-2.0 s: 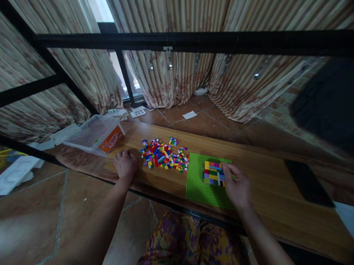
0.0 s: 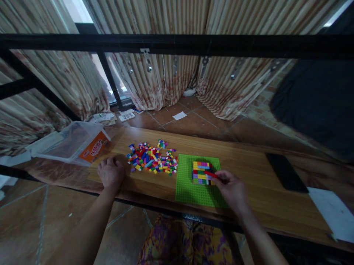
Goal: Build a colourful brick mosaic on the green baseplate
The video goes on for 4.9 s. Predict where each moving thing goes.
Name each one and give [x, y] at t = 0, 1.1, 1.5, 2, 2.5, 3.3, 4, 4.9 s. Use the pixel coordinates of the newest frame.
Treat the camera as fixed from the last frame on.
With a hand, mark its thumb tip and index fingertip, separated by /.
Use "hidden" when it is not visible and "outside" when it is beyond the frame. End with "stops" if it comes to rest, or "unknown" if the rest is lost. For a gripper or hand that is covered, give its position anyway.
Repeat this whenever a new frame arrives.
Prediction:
long red brick: [211, 174] [206, 168] [204, 167] [203, 166] hidden hidden [204, 167] [204, 167]
right hand: [212, 177]/[214, 177] [207, 170]/[205, 170] [206, 169]/[205, 167] [205, 160]/[210, 153] [198, 163]/[203, 156] [201, 160]/[199, 161] [207, 163]/[204, 162] [206, 185]/[211, 160]

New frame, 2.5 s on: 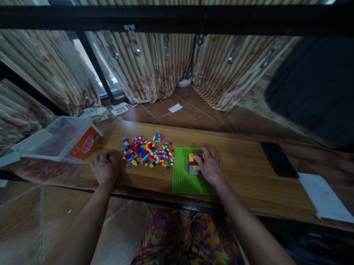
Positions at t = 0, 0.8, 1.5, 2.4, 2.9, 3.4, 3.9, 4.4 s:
green baseplate with brick mosaic: [195, 170] [195, 170] [195, 170] [196, 172] [205, 169] stops
right hand: [195, 155]/[200, 148] [198, 152]/[196, 153] [203, 155]/[201, 154] [203, 176]/[207, 152] [209, 172]/[215, 151] [193, 163]/[193, 154] [141, 158]/[139, 151] [141, 157]/[140, 152]

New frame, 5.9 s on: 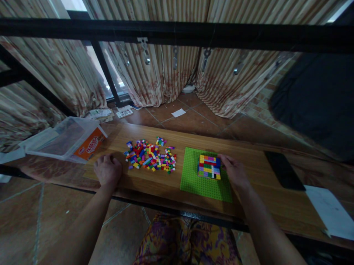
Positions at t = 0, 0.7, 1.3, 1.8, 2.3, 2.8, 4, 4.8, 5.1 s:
left hand: [114, 159]/[113, 156] [115, 160]/[112, 156] [114, 159]/[111, 157] [120, 161]/[117, 157] [225, 179]/[221, 162] [225, 184]/[219, 163] [205, 181]/[205, 166] [153, 172]/[154, 171] [156, 170]/[155, 169]
right hand: [221, 156]/[216, 156] [215, 157]/[212, 157] [230, 158]/[221, 155] [228, 167]/[224, 159] [222, 178]/[221, 166] [224, 183]/[219, 170] [221, 185]/[217, 178] stops

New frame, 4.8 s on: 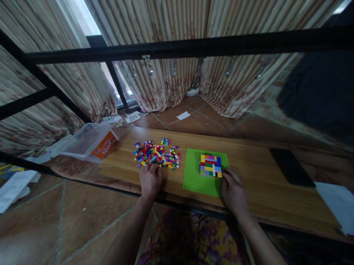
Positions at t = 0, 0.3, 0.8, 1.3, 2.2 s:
left hand: [159, 169]/[159, 169] [161, 168]/[160, 167] [183, 171]/[185, 168] [208, 166]/[209, 166] [210, 164]/[211, 163]

